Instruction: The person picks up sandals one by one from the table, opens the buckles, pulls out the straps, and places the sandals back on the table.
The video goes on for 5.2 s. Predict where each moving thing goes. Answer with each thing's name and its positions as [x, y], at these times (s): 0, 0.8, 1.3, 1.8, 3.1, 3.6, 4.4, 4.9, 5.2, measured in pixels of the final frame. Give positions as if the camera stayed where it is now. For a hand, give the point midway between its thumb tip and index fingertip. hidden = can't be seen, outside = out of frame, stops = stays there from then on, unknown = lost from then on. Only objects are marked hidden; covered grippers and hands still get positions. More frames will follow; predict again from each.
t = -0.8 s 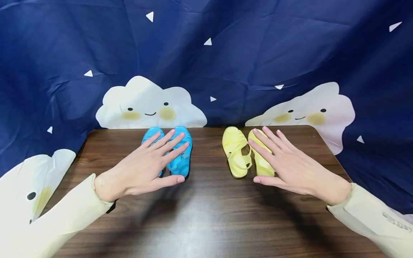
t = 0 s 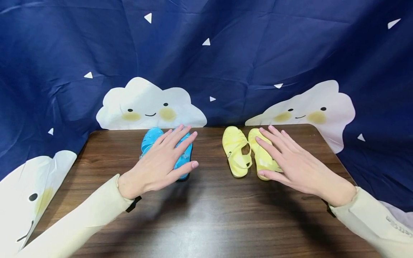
yellow sandal: [263, 154] [263, 154] [263, 154] [263, 154] [261, 152] [262, 155] [269, 152] [276, 147] [274, 145]
left hand: [201, 148] [216, 144] [248, 170] [269, 174] [277, 162] [276, 171] [278, 169] [276, 164] [269, 160]
right hand: [262, 155] [289, 141] [294, 148] [288, 154] [279, 155] [279, 162] [285, 163] [284, 154] [284, 154]

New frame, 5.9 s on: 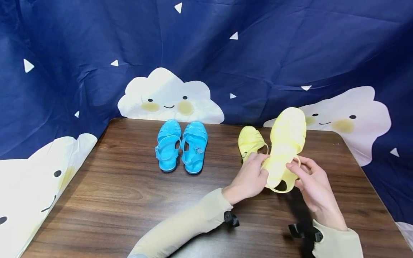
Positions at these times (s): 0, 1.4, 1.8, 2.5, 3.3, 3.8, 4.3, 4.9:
yellow sandal: [285, 148] [228, 161] [222, 173] [223, 183] stops
left hand: [272, 162] [220, 175] [215, 186] [216, 194] [219, 195] [219, 196] [219, 186] [230, 194]
right hand: [293, 161] [245, 176] [239, 184] [238, 191] [235, 192] [236, 190] [240, 194] [240, 193]

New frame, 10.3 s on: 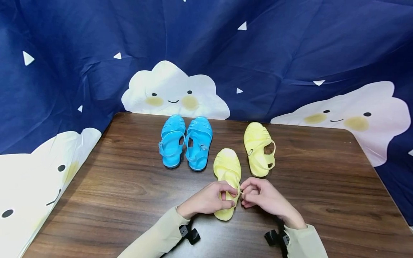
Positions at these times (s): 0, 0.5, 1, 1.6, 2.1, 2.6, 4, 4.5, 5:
left hand: [241, 199] [239, 198] [240, 194] [242, 191] stops

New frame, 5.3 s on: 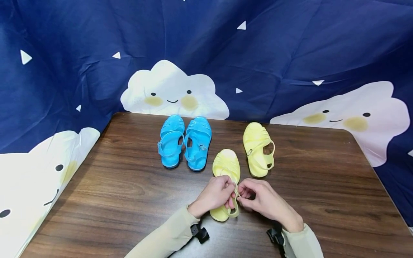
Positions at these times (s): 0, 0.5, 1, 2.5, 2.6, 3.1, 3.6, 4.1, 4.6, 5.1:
left hand: [239, 189] [238, 189] [239, 189] [234, 186] [235, 185] [234, 184] [234, 190] [236, 192] [235, 189] [226, 175]
right hand: [243, 197] [243, 197] [244, 198] [250, 197] [250, 197] [250, 197] [250, 197] [250, 196] [250, 195] [248, 185]

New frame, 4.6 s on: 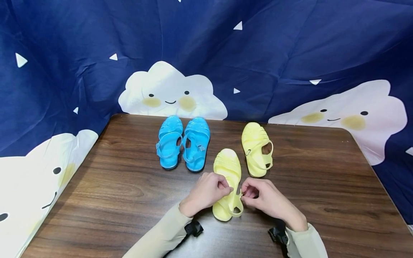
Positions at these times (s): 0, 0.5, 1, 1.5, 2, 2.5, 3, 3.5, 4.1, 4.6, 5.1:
yellow sandal: [227, 183] [227, 185] [227, 184] [227, 184] [228, 185] [229, 181] [231, 177] [233, 172] [238, 167] [242, 167] [255, 164]
left hand: [234, 190] [224, 175] [226, 180] [228, 182] [228, 181] [228, 178] [228, 174] [231, 170] [237, 168] [239, 170] [252, 169]
right hand: [248, 196] [247, 186] [240, 188] [240, 188] [240, 188] [242, 184] [243, 181] [247, 178] [254, 174] [258, 174] [271, 170]

